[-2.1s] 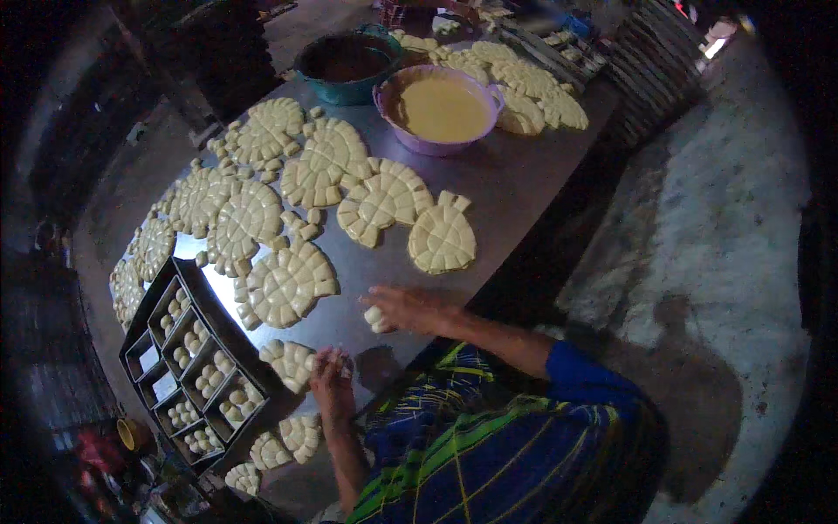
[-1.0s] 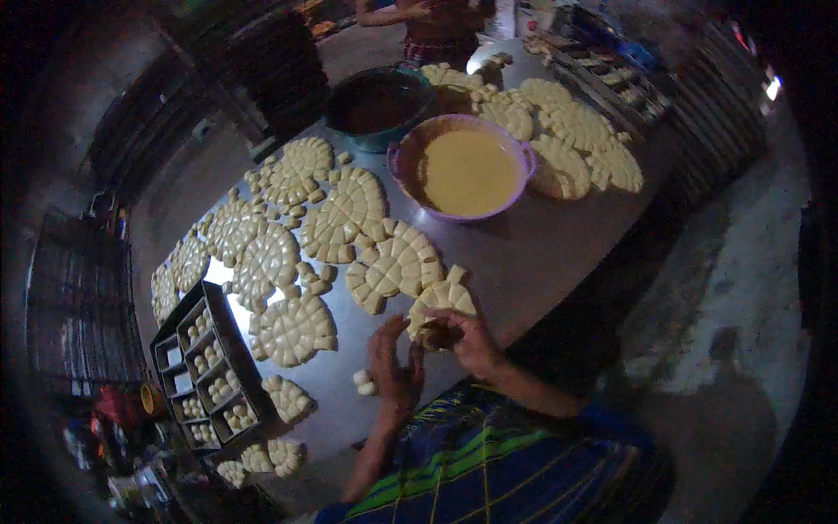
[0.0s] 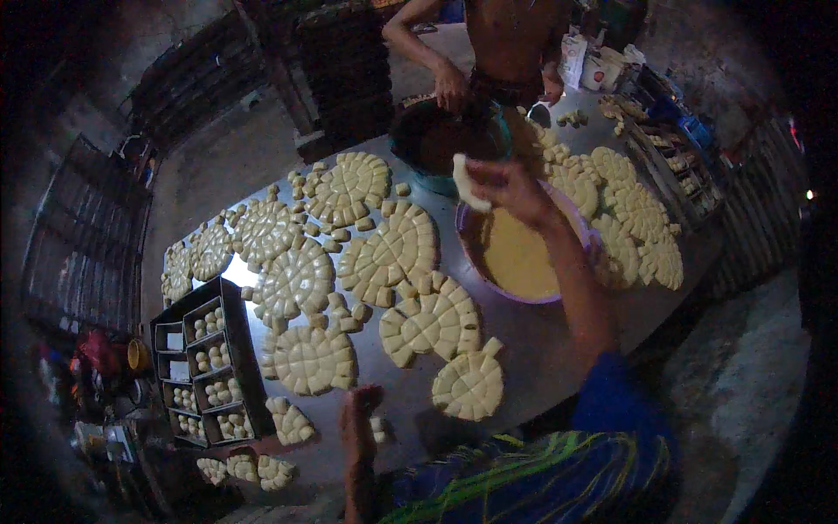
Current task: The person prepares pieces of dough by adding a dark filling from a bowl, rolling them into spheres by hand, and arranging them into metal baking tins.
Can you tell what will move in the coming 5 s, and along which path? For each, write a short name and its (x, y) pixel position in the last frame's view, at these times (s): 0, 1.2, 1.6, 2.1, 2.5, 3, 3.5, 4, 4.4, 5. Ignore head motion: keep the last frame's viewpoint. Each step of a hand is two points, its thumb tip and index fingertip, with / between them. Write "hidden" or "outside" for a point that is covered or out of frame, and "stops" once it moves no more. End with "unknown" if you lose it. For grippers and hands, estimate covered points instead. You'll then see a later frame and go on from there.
dough piece with dark filling: (467, 183) (470, 168) (443, 170) (405, 366) (378, 395) (362, 427) (343, 425) (341, 418) (339, 421) (363, 427)
left hand: (362, 389)/(380, 384) (320, 402)/(324, 398) (340, 383)/(346, 378) (387, 382)/(407, 367) (350, 396)/(367, 387) (354, 429)/(358, 420) (335, 412)/(353, 401) (342, 425)/(342, 404) (340, 421)/(345, 405) (361, 425)/(366, 417)
right hand: (489, 187)/(480, 166) (461, 166)/(454, 173) (442, 177)/(422, 168) (417, 381)/(399, 329) (405, 404)/(392, 376) (384, 425)/(366, 414) (352, 438)/(333, 427) (355, 419)/(355, 405) (368, 439)/(343, 429) (371, 423)/(373, 414)

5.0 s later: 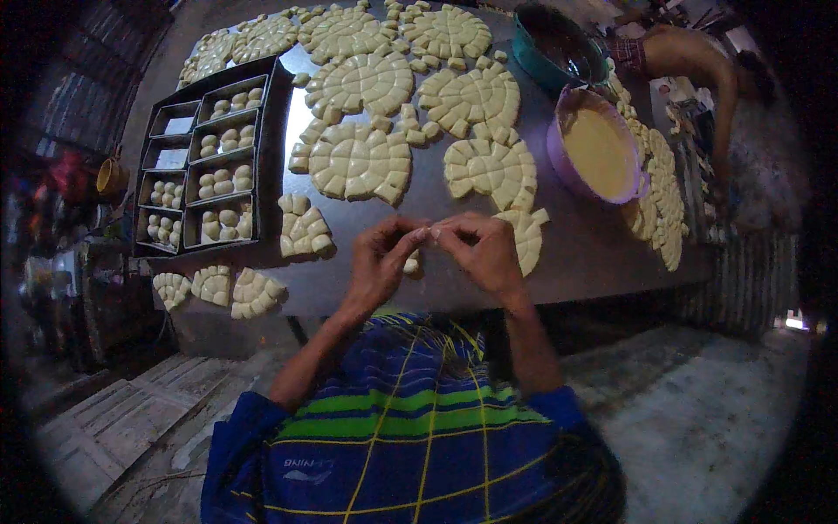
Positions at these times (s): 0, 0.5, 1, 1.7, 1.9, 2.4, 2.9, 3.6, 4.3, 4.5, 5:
dough piece with dark filling: (429, 234) (423, 248) (429, 252) (429, 253) (429, 253) (429, 253) (429, 253) (429, 253) (429, 253) (429, 253) hidden
dough piece with dark filling: (431, 130) (431, 130) (431, 130) (427, 136) (429, 139) (467, 187) (517, 260) (541, 59) (542, 71) (552, 59) (499, 129)
left hand: (424, 233)/(425, 228) (432, 251)/(419, 193) (353, 227)/(344, 199) (332, 246)/(324, 229) (338, 245)/(332, 230) (472, 208)/(467, 186) (536, 263)/(531, 237) (379, 225)/(381, 226) (394, 208)/(397, 212) (395, 213)/(397, 216) (451, 158)/(468, 159)
right hand: (439, 232)/(438, 225) (438, 245)/(435, 220) (435, 263)/(429, 250) (438, 129)/(430, 128) (434, 142)/(435, 138) (461, 215)/(454, 198) (510, 239)/(496, 221) (544, 63)/(536, 59) (546, 69)/(531, 67) (553, 61)/(539, 52) (516, 137)/(495, 94)

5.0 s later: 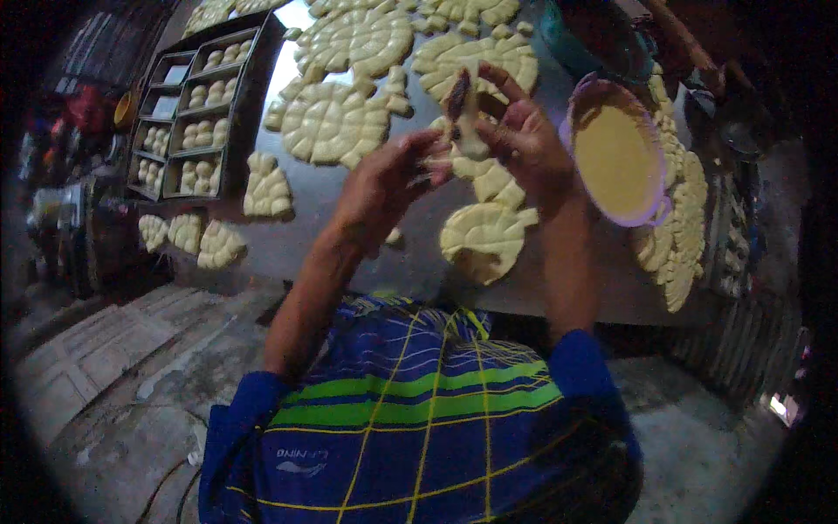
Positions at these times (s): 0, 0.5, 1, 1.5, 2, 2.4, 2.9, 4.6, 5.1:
dough piece with dark filling: (463, 113) (364, 196) (354, 213) (349, 250) (345, 221) (353, 219) (366, 237) (412, 257) (412, 257)
dough piece with yellow filling: (528, 216) (528, 216) (528, 216) (528, 216) (528, 216) (528, 216) (528, 216) (529, 221) (478, 251)
left hand: (400, 142)/(430, 143) (348, 193)/(371, 191) (336, 197)/(357, 196) (352, 249)/(363, 237) (341, 213)/(362, 208) (353, 228)/(363, 205) (362, 230)/(374, 216) (346, 221)/(350, 202) (461, 252)/(464, 227)
right hand: (478, 124)/(469, 70) (380, 206)/(387, 158) (387, 229)/(383, 204) (381, 251)/(375, 230) (351, 243)/(347, 222) (369, 229)/(375, 216) (372, 239)/(375, 215) (536, 225)/(534, 211) (475, 247)/(465, 227)

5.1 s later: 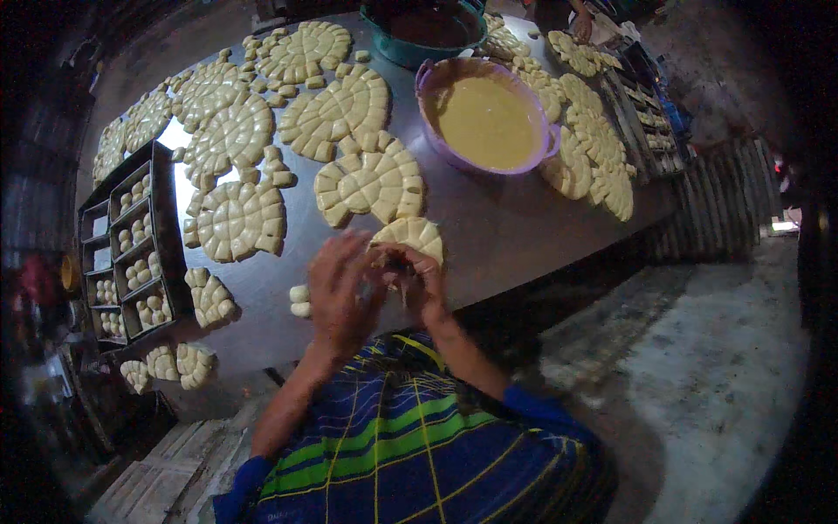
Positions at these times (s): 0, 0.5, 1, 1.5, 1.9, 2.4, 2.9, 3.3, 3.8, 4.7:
dough piece with yellow filling: (394, 266) (426, 255) (471, 151) (484, 157) (410, 187) (348, 246) (292, 277) (300, 298) (283, 276) (301, 298)
left hand: (375, 274)/(365, 251) (424, 261)/(428, 229) (304, 270)/(320, 270) (308, 273)/(321, 272) (368, 230)/(394, 230) (315, 261)/(338, 250) (296, 282)/(296, 272) (295, 295)/(304, 286) (283, 275)/(295, 263) (300, 289)/(307, 274)
right hand: (392, 263)/(378, 251) (434, 260)/(417, 243) (479, 154)/(461, 145) (483, 155)/(468, 148) (435, 197)/(414, 144) (370, 256)/(372, 203) (333, 297)/(308, 284) (331, 290)/(315, 278) (299, 298)/(289, 275) (317, 297)/(306, 280)

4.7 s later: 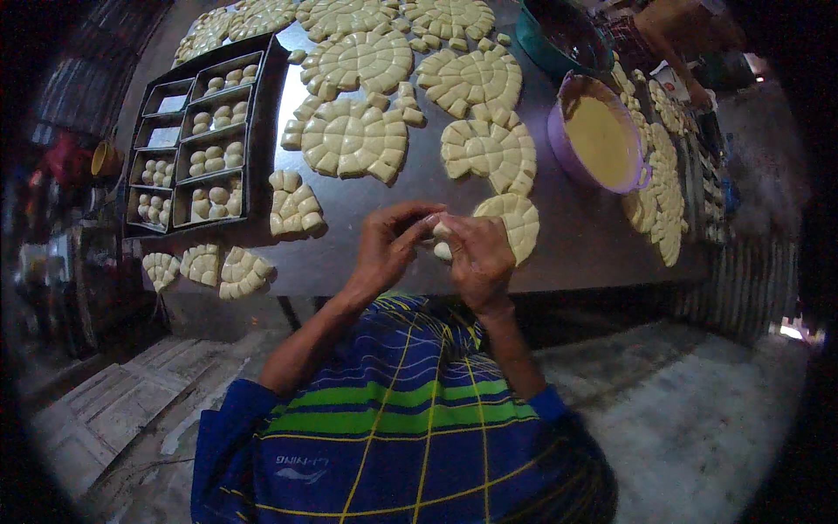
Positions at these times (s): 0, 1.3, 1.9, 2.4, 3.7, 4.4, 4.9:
dough piece with dark filling: (443, 250) hidden (419, 251) stops
dough piece with yellow filling: (440, 228) (427, 246) hidden hidden hidden (444, 250) (444, 250)
dough piece with yellow filling: hidden hidden hidden hidden hidden (600, 159) (580, 175)
left hand: (434, 221)/(438, 210) (424, 242)/(416, 182) (310, 215)/(308, 200) (319, 218)/(316, 204) (525, 235)/(528, 222) (425, 207)/(425, 202) (391, 222)/(392, 219)
right hand: (449, 233)/(449, 214) (439, 260)/(436, 238) (429, 264)/(425, 251) (433, 227)/(426, 208) (481, 237)/(461, 218) (599, 167)/(595, 149) (579, 175)/(568, 165)

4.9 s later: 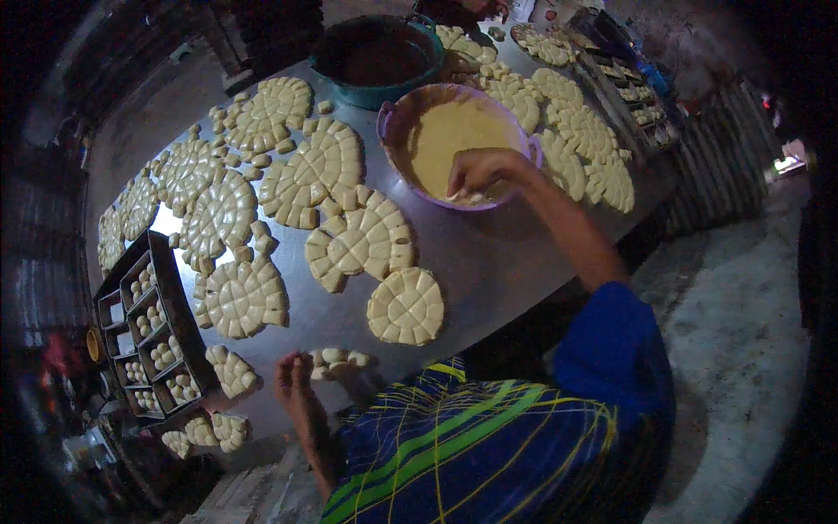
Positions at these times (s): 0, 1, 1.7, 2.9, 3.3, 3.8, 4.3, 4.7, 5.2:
dough piece with yellow filling: (469, 196) (361, 299) (320, 338) (308, 346) (305, 347) (321, 347) (333, 362) (353, 339) (356, 347)
left hand: (296, 362)/(298, 356) (338, 315)/(357, 302) (320, 347)/(319, 335) (302, 354)/(303, 329) (301, 346)/(311, 333) (315, 357)/(318, 348) (332, 373)/(318, 332) (316, 362)/(312, 344) (334, 368)/(324, 341)
right hand: (467, 199)/(452, 193) (370, 311)/(354, 255) (351, 351)/(329, 344) (321, 346)/(319, 335) (322, 362)/(301, 350) (325, 347)/(323, 337) (346, 358)/(341, 330) (364, 341)/(355, 333) (369, 360)/(350, 341)

